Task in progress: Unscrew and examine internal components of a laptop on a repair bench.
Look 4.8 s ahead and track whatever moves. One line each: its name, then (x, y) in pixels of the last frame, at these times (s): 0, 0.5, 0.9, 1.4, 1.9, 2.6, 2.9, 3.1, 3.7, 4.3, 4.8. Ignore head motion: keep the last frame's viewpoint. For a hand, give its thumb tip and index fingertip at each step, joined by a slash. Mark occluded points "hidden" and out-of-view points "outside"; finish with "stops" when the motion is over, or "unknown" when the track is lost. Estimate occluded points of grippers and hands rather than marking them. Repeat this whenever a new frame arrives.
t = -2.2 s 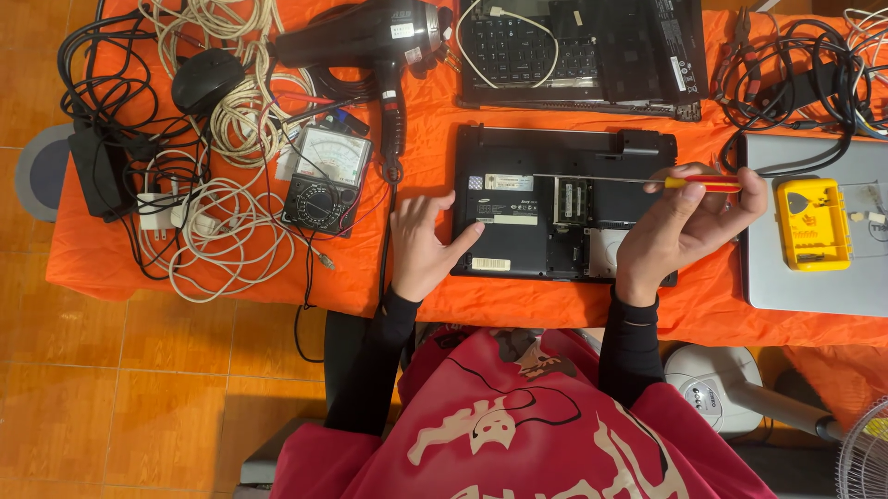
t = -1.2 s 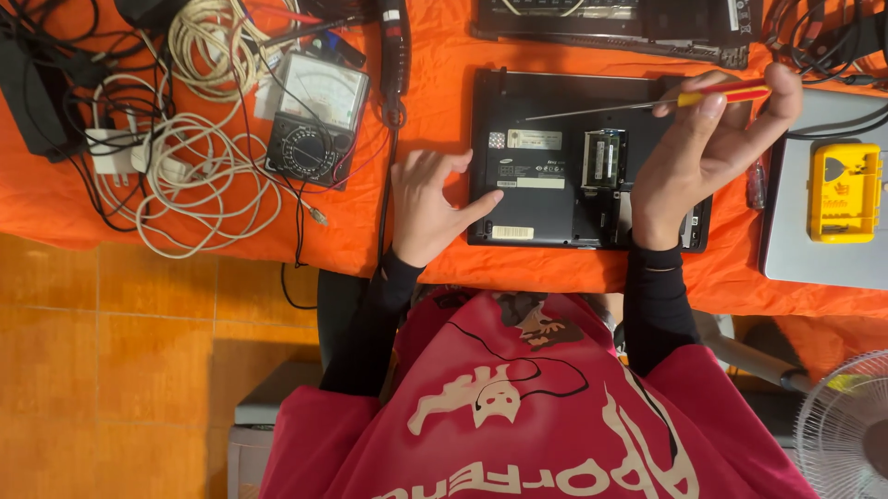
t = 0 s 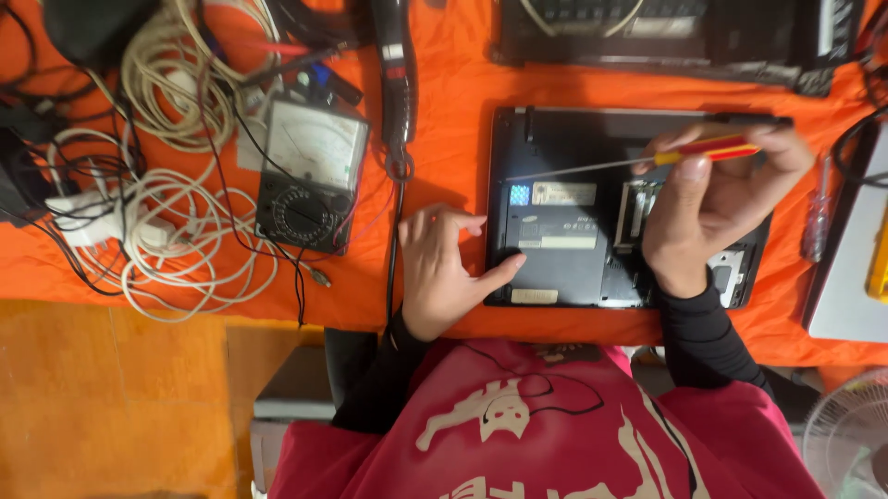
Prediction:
red and yellow handled screwdriver: (644, 161) (638, 156) (635, 168) (657, 171) (602, 144) (684, 152) (685, 149) (683, 148) (653, 152) (639, 155) (624, 157)
left hand: (519, 258)/(476, 223) (521, 258)/(477, 224) (519, 266)/(477, 233) (494, 247)/(472, 225) (492, 237)/(473, 217) (505, 245)/(476, 215) (506, 244)/(478, 216) (507, 244)/(478, 215) (508, 242)/(480, 213) (502, 239)/(476, 195) (503, 243)/(477, 199)
right hand: (695, 153)/(748, 146) (682, 153)/(729, 137) (679, 160)/(726, 146) (700, 163)/(757, 152) (760, 166)/(814, 155) (745, 147)/(806, 131) (743, 145)/(802, 127) (742, 144)/(796, 124) (707, 145)/(757, 129) (688, 146)/(741, 127) (668, 149)/(715, 129)

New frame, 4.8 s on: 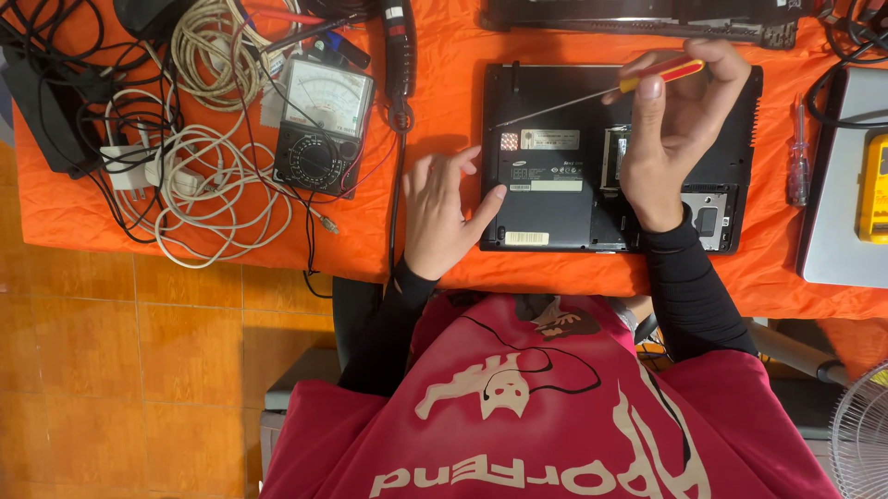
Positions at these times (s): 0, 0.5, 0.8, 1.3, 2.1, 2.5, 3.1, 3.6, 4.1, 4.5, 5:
red and yellow handled screwdriver: (609, 90) (602, 100) (580, 114) (551, 99) (576, 82) (584, 79) (604, 68) (605, 66) (597, 70) (584, 76) (576, 86)
left hand: (502, 191)/(476, 149) (504, 191)/(478, 149) (505, 189)/(481, 145) (510, 185)/(488, 136) (510, 182)/(488, 135) (510, 181)/(489, 135) (510, 181)/(489, 133) (507, 184)/(485, 135) (508, 185)/(485, 136) (509, 184)/(485, 135) (510, 184)/(485, 120)
right hand: (647, 77)/(689, 55) (635, 91)/(672, 75) (619, 108)/(649, 87) (555, 103)/(566, 64) (570, 82)/(604, 28) (585, 75)/(626, 18) (609, 57)/(657, 7) (615, 50)/(668, 3) (611, 55)/(661, 13) (592, 65)/(640, 13) (580, 78)/(622, 35)

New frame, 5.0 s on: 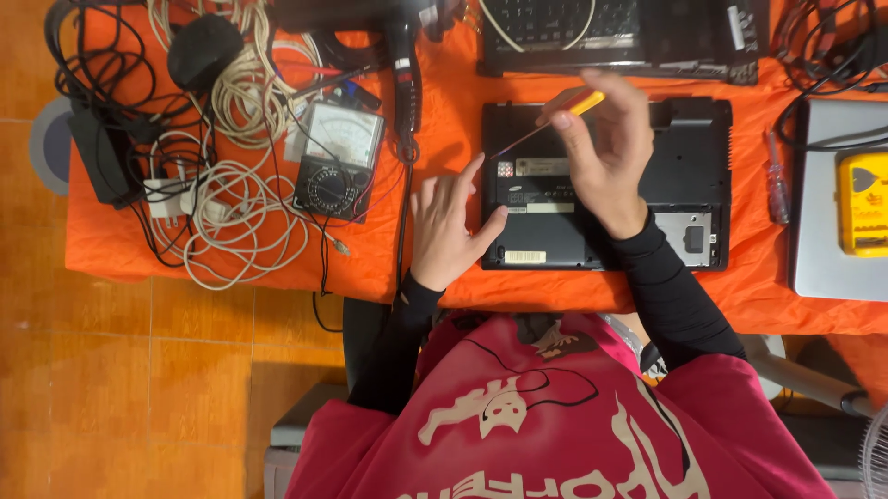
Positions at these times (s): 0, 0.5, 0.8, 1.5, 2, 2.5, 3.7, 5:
red and yellow handled screwdriver: (554, 121) (567, 112) (577, 102) (578, 95) (580, 102) (576, 107) (541, 123) (509, 114)
right hand: (557, 114)/(589, 78) (564, 103)/(606, 60) (575, 87)/(623, 50) (588, 79)/(637, 50) (586, 76)/(637, 47) (582, 90)/(631, 55) (549, 120)/(556, 68) (499, 135)/(483, 84)

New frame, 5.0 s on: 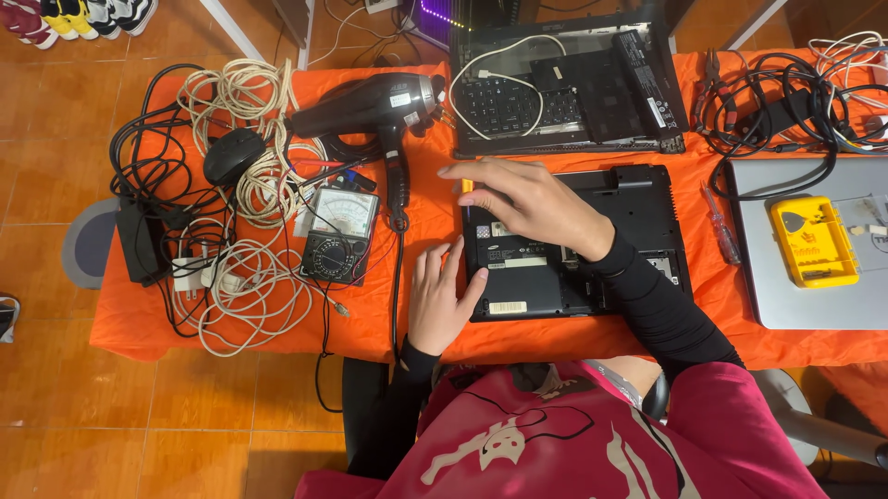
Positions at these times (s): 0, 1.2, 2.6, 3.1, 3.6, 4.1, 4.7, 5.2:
red and yellow handled screwdriver: (468, 191) (471, 189) (521, 202) (523, 204) (521, 205) (525, 203) (488, 203) (470, 191)
right hand: (463, 207)/(446, 172) (466, 206)/(452, 171) (534, 202)/(539, 178) (536, 203)/(543, 180) (534, 205)/(545, 186) (538, 201)/(552, 183) (494, 196)/(481, 171) (470, 194)/(453, 165)

